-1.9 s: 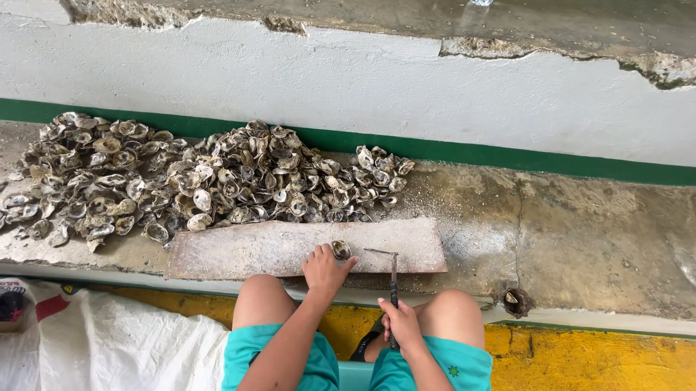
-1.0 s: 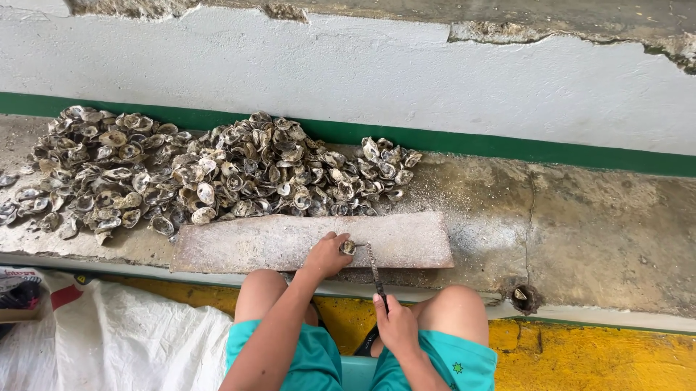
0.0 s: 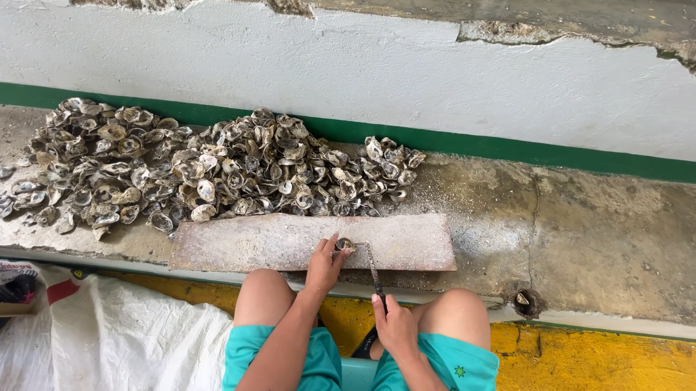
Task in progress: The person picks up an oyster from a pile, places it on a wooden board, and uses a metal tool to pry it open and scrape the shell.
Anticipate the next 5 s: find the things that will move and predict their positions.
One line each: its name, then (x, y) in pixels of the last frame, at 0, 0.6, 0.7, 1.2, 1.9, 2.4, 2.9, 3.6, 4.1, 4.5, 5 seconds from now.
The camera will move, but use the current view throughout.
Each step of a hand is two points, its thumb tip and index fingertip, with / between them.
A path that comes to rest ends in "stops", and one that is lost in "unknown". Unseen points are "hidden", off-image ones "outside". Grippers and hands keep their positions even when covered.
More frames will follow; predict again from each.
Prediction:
L-shaped metal pick with black handle: (376, 280) (375, 280) (374, 279) (373, 280) (373, 279) (400, 278) (401, 279) (400, 280) (399, 277) (387, 278) (384, 286)
brownish oyster shell: (345, 245) (345, 244) (344, 245) (344, 244) (344, 244) (344, 229) (333, 248) hidden hidden hidden hidden
left hand: (346, 250)/(337, 233) (347, 250)/(336, 233) (347, 249)/(337, 232) (347, 250)/(337, 232) (347, 250)/(337, 233) (351, 244)/(336, 227) (350, 244)/(337, 244) (295, 203)/(297, 206) (264, 169)/(235, 157) (354, 181)/(357, 171) (372, 173)/(368, 169)
right hand: (375, 297)/(382, 309) (374, 297)/(382, 309) (374, 297)/(381, 308) (373, 298)/(382, 311) (374, 298)/(383, 309) (397, 286)/(390, 303) (397, 287)/(391, 305) (396, 290)/(389, 308) (396, 288)/(388, 306) (378, 291)/(375, 308) (374, 297)/(375, 314)

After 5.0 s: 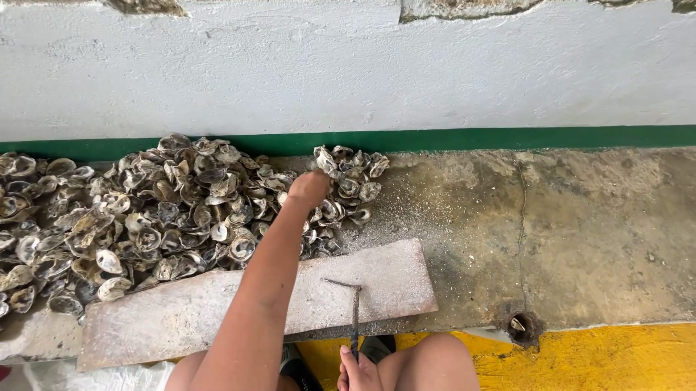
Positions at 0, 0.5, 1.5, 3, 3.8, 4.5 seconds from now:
L-shaped metal pick with black handle: (355, 329) (355, 332) (347, 372) (341, 369) stops
grey-white oyster shell: (320, 177) (282, 235) (299, 323) stops
left hand: (323, 188)/(319, 183) (277, 225)/(284, 222) (307, 337)/(296, 312) stops
right hand: (344, 347)/(347, 368) (346, 351)/(347, 371) outside outside stops

